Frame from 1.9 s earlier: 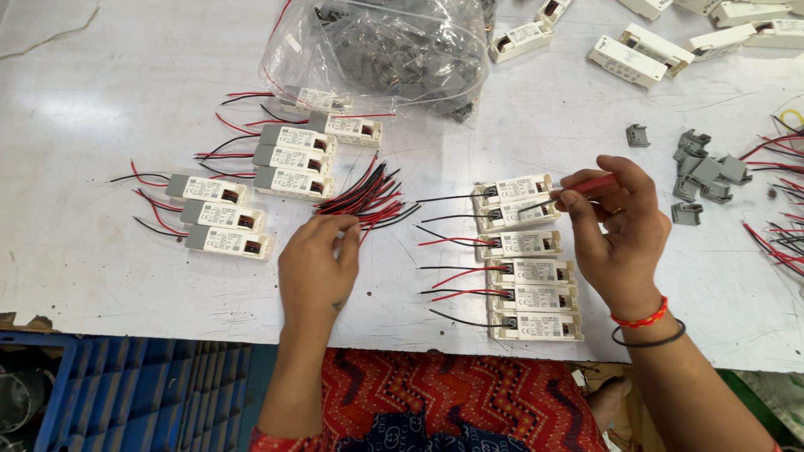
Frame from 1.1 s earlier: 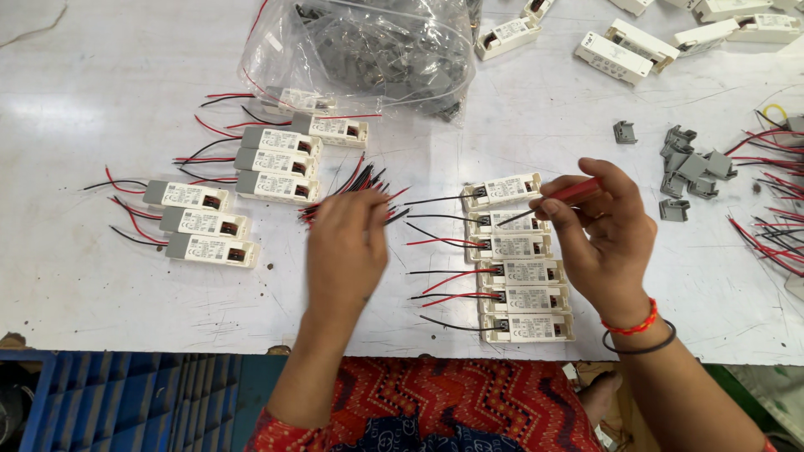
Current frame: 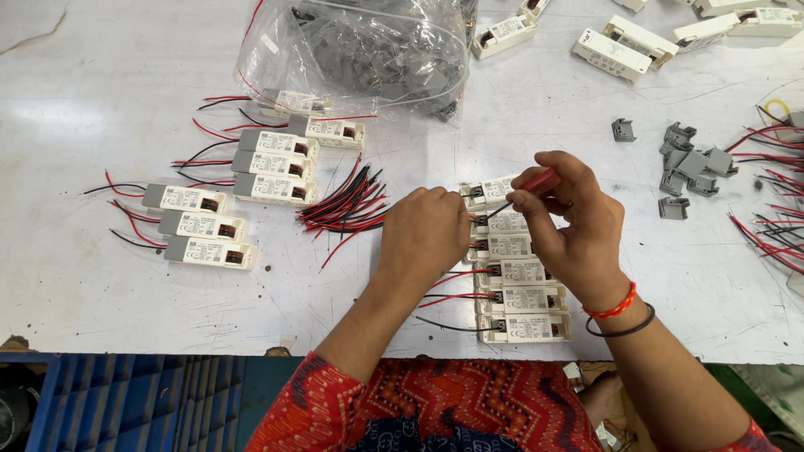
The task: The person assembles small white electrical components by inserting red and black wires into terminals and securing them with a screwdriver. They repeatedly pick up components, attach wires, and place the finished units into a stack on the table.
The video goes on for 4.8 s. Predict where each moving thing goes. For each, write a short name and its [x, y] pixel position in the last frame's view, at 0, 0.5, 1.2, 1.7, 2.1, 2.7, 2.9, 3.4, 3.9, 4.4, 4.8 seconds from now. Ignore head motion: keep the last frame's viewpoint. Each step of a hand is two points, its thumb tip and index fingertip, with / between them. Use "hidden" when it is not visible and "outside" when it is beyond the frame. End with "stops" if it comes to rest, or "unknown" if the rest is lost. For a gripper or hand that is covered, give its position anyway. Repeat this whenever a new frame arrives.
red-handled screwdriver: [520, 195] [530, 191] [529, 191] [535, 171] [530, 180] [518, 172] [518, 171] [508, 169] [623, 195] [717, 270] [717, 270]
short red wire: [465, 220] [465, 221] [468, 221] [433, 228] stops
left hand: [464, 211]/[455, 217] [461, 219]/[454, 222] [468, 220]/[462, 223] [358, 217]/[352, 209] [366, 210]/[361, 208] [454, 196]/[448, 194] [444, 204]/[443, 199] [456, 212]/[460, 201] [178, 3]/[189, 16] [282, 125]/[278, 122] [148, 102]/[166, 102]
right hand: [517, 193]/[537, 155] [517, 194]/[541, 156] [518, 193]/[540, 154] [539, 171]/[564, 134] [539, 177]/[562, 139] [519, 174]/[542, 135] [514, 173]/[537, 134] [502, 176]/[521, 139] [615, 191]/[636, 186] outside outside

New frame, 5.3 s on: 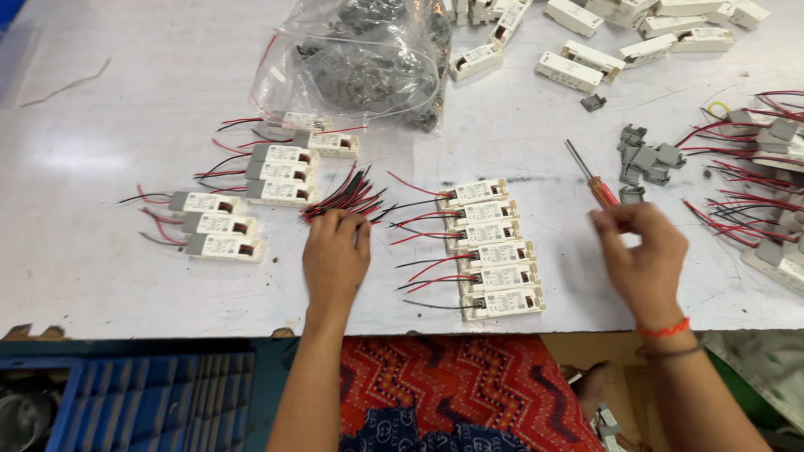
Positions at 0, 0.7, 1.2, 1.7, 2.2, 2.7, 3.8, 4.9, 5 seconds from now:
red-handled screwdriver: [594, 181] [588, 205] [608, 211] [583, 255] [530, 286] [525, 287] [636, 243] [642, 217] [642, 217]
short red wire: hidden hidden [373, 225] [417, 237] [472, 302] [473, 305] [479, 301] [474, 305] [474, 305]
left hand: [367, 225]/[362, 221] [367, 228]/[362, 220] [370, 227]/[365, 216] [397, 248]/[401, 239] [470, 308]/[470, 296] [470, 308]/[468, 300] [470, 310]/[464, 300] stops
right hand: [586, 219]/[597, 217] [609, 222]/[625, 217] [636, 232]/[644, 231] [622, 263]/[624, 240] [566, 294]/[568, 261] [558, 293]/[556, 263] [661, 253]/[674, 239] [516, 308]/[507, 298] [512, 307]/[498, 297]

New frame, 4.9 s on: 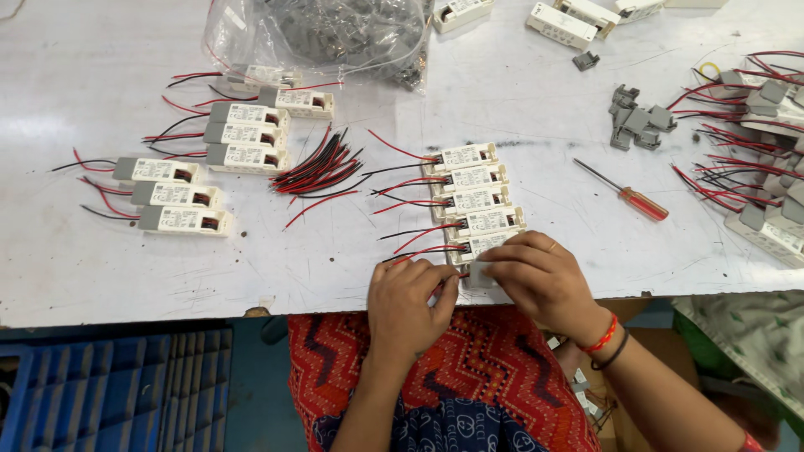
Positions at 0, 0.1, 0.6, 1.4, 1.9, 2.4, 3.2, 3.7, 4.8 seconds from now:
white driver module: [499, 270] [498, 271] [493, 281] [496, 277] [500, 277] [498, 271] [498, 307] [534, 334] hidden
white driver module: [487, 245] [487, 245] [487, 245] [487, 245] [487, 245] [487, 245] [487, 245] [487, 245] [502, 234]
short red wire: [460, 276] [460, 276] [460, 279] [455, 276] [447, 283] [445, 290] [512, 242] [562, 262] hidden
gray plastic end cap: [481, 274] [482, 275] [476, 284] [474, 277] [478, 277] [463, 274] hidden hidden hidden
left hand: [455, 278]/[452, 276] [454, 279]/[450, 276] [451, 281]/[447, 279] [450, 278]/[446, 280] [476, 296]/[459, 267] [465, 291]/[462, 260] [519, 326]/[483, 270] [509, 360]/[508, 312] [453, 252]/[450, 244]
right hand: [503, 278]/[494, 269] [499, 277]/[486, 267] [495, 301]/[475, 277] [482, 298]/[474, 273] [492, 295]/[479, 276] [487, 292]/[478, 253] [543, 286]/[515, 268] [585, 238]/[560, 292] [796, 179]/outside

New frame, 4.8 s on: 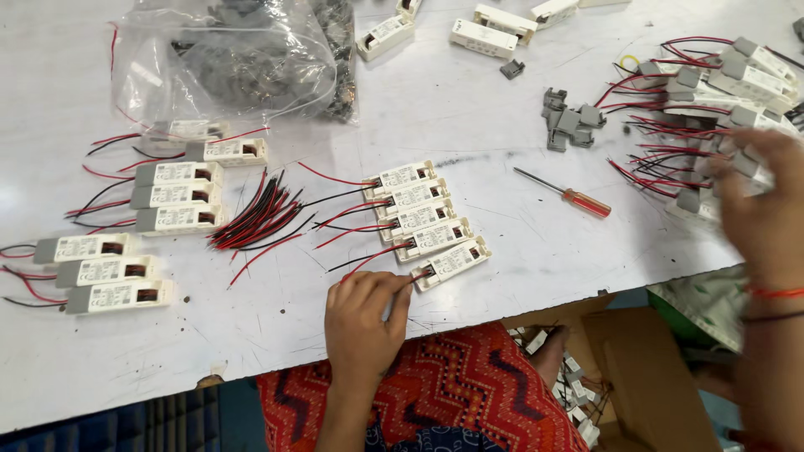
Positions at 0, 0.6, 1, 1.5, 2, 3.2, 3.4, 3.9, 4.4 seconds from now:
white driver module: [451, 262] [462, 271] [449, 282] [453, 282] [458, 282] [467, 280] [465, 280] [461, 294] [461, 295]
gray plastic end cap: hidden [556, 152] [489, 223] [438, 286] [438, 285] [441, 287] [438, 287] [424, 304] [423, 307]
left hand: [406, 287]/[401, 280] [413, 290]/[410, 286] [409, 298]/[405, 293] [402, 299]/[400, 292] [416, 294]/[412, 289] [420, 293]/[414, 291] [437, 302]/[416, 280] [434, 324]/[424, 286] [431, 318]/[418, 289]
right hand: [715, 168]/[725, 153] [534, 159]/[546, 149] [496, 246]/[496, 233] [437, 323]/[427, 298] [445, 307]/[436, 287] [451, 308]/[439, 286] [458, 310]/[440, 290] [456, 324]/[439, 283] [446, 312]/[435, 283]

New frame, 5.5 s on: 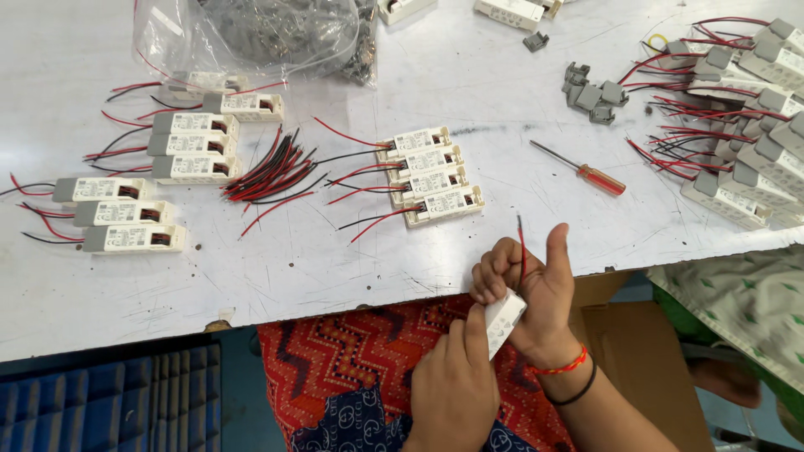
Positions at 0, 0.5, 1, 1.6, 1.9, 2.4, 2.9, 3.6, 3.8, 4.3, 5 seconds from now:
white driver module: [500, 324] [502, 343] [649, 185] hidden hidden hidden hidden hidden hidden hidden hidden
white driver module: [443, 205] [443, 205] [443, 205] [447, 207] [464, 216] [459, 228] [456, 230] [450, 231] [451, 228] [456, 234] [464, 249]
gray plastic end cap: hidden hidden hidden hidden [593, 95] [580, 93] [551, 142] [421, 237] [427, 231] [431, 238] [437, 256]
left hand: [484, 354]/[474, 307] [480, 363]/[477, 314] [477, 290]/[462, 250] [403, 228]/[396, 215] [414, 235]/[412, 228] [412, 243]/[411, 237] [414, 243]/[410, 237] [408, 247]/[406, 243] [408, 249]/[407, 243] [409, 250]/[407, 247] [415, 259]/[413, 257]
right hand: [566, 231]/[517, 283] [537, 231]/[522, 290] [644, 231]/[656, 182] [734, 100]/[750, 84] [581, 96]/[613, 90] [577, 113]/[577, 94] [553, 150]/[536, 135] [429, 250]/[412, 221] [428, 253]/[421, 217] [435, 261]/[429, 233] [444, 282]/[439, 255]

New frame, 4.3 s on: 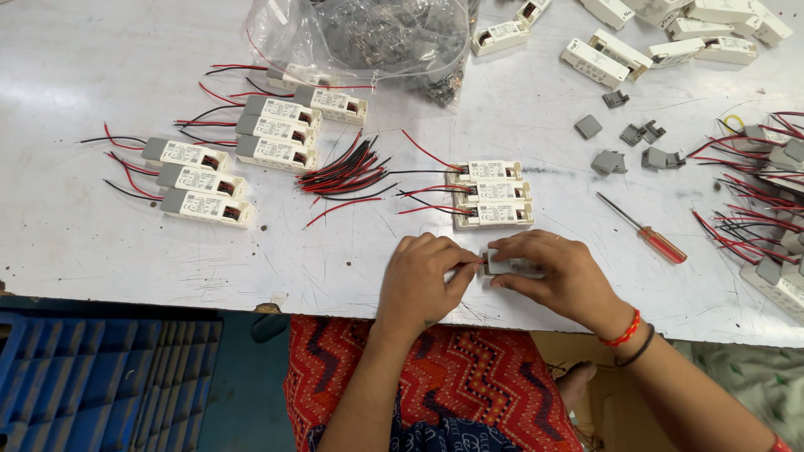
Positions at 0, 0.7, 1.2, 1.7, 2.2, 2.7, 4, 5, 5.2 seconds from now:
white driver module: [520, 262] [525, 280] [532, 284] [533, 287] [531, 277] [542, 322] [542, 324] hidden hidden
white driver module: [492, 215] [492, 215] [492, 215] [492, 215] [492, 215] [492, 215] [492, 215] [523, 239] [529, 256]
gray plastic end cap: [498, 261] [500, 280] hidden hidden hidden hidden [545, 286] hidden hidden
gray plastic end cap: [608, 162] [608, 162] [608, 162] [608, 162] [608, 162] [608, 162] [608, 162] [605, 164] [576, 180]
left hand: [474, 268]/[471, 265] [477, 278]/[474, 276] [480, 291]/[475, 286] [477, 297]/[462, 290] [477, 292]/[464, 287] [554, 349]/[517, 286] [556, 359]/[544, 329] [485, 261]/[484, 256] [485, 269]/[485, 264]
right hand: [496, 285]/[496, 256] [501, 306]/[502, 280] [533, 204]/[517, 245] [541, 225]/[499, 265] [544, 218]/[507, 256] [639, 241]/[580, 286] [574, 313]/[544, 289] [597, 170]/[598, 150] [575, 170]/[588, 163]

